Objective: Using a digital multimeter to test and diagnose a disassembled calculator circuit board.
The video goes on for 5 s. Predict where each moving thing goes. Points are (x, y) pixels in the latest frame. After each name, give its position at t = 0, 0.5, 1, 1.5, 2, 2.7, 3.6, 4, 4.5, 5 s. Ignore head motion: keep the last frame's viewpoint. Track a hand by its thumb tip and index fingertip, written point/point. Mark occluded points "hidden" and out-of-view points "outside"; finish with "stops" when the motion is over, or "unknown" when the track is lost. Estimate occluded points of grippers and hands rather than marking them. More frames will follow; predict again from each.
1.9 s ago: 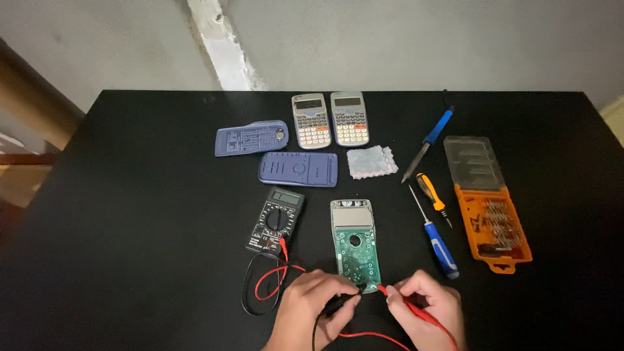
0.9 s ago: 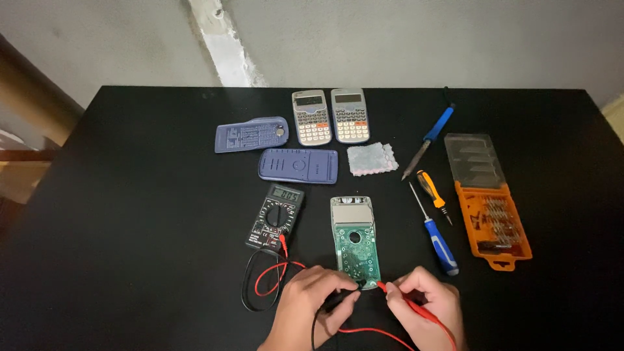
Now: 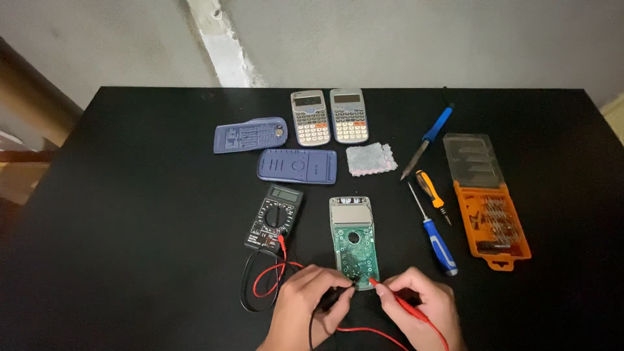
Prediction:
black multimeter probe: (334, 294) (334, 295) (335, 296) (328, 294) (328, 299) (327, 298) (328, 298) (325, 300) (318, 296) (319, 296)
left hand: (347, 296)/(346, 289) (348, 298)/(345, 290) (347, 299)/(346, 290) (343, 296)/(341, 289) (339, 310)/(341, 300) (342, 302)/(343, 294) (341, 304)/(342, 295) (339, 306)/(341, 298) (334, 301)/(332, 294) (333, 302)/(332, 297)
right hand: (381, 295)/(388, 297) (381, 295)/(388, 297) (380, 296)/(390, 299) (387, 294)/(395, 295) (383, 300)/(392, 305) (381, 300)/(388, 301) (380, 301)/(389, 305) (382, 301)/(389, 301) (376, 306)/(377, 298) (375, 307)/(377, 300)

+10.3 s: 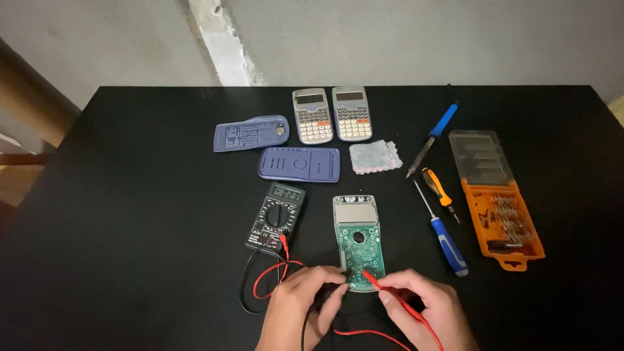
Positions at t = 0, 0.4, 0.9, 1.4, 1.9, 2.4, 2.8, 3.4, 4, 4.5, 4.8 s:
red multimeter probe: (391, 294) (391, 294) (391, 294) (392, 295) (401, 288) (404, 263) (400, 257) (402, 253) (399, 249) stops
black multimeter probe: (326, 291) (327, 290) (328, 290) (328, 290) (330, 288) (334, 273) (334, 262) (338, 261) (335, 257) stops
left hand: (340, 296)/(340, 286) (341, 294)/(340, 283) (341, 295)/(341, 284) (343, 295)/(342, 284) (345, 293)/(344, 282) (345, 274)/(348, 264) (343, 266)/(345, 253) (347, 264)/(351, 251) (345, 259)/(345, 248) stops
right hand: (385, 305)/(382, 291) (385, 303)/(382, 289) (384, 304)/(382, 292) (386, 304)/(381, 291) (392, 291)/(386, 282) (389, 262)/(392, 258) (384, 255)/(389, 262) (381, 241)/(395, 254) (378, 239)/(391, 252) stops

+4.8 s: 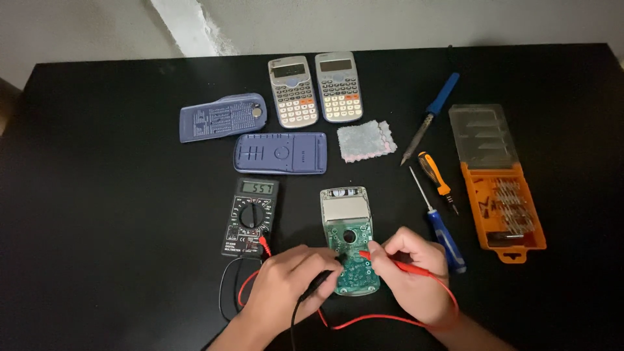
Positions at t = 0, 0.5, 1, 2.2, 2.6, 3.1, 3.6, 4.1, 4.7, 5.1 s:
red multimeter probe: (393, 263) (393, 266) (390, 258) (390, 257) (390, 258) (391, 258) (390, 258) (391, 257) (413, 253) (411, 253)
left hand: (334, 282)/(335, 271) (331, 287)/(332, 276) (334, 269)/(336, 261) (333, 272)/(336, 261) stops
right hand: (373, 251)/(385, 265) (370, 254)/(384, 269) (369, 248)/(379, 259) (368, 247)/(380, 259) (368, 248)/(380, 260) (369, 248)/(380, 260) (369, 248)/(380, 260) (369, 247)/(380, 259) (399, 231)/(405, 251) (395, 233)/(402, 253)

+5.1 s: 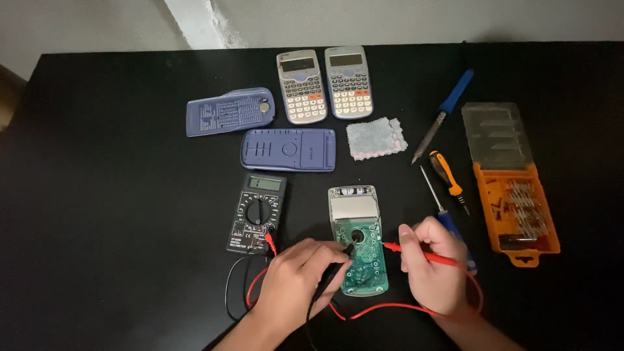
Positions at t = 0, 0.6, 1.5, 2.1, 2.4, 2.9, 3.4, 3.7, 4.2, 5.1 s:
red multimeter probe: (419, 253) (419, 254) (401, 256) stops
right hand: (404, 233)/(410, 254) (402, 232)/(409, 254) (381, 246)/(388, 254) stops

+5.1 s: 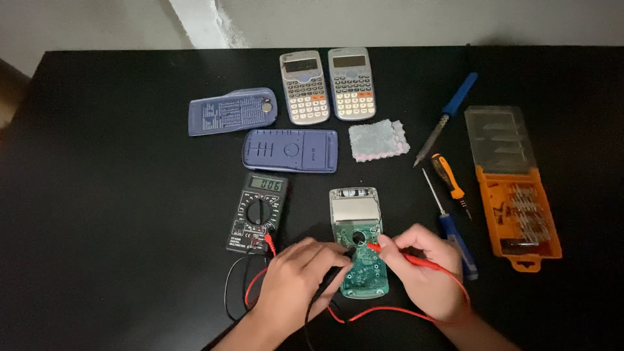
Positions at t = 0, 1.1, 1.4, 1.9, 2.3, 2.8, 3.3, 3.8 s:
red multimeter probe: (403, 256) (389, 263) stops
right hand: (382, 247)/(391, 257) (379, 261)/(380, 259) (379, 263)/(381, 260) (378, 263)/(379, 261) (378, 262)/(380, 260) (381, 265)/(382, 264) stops

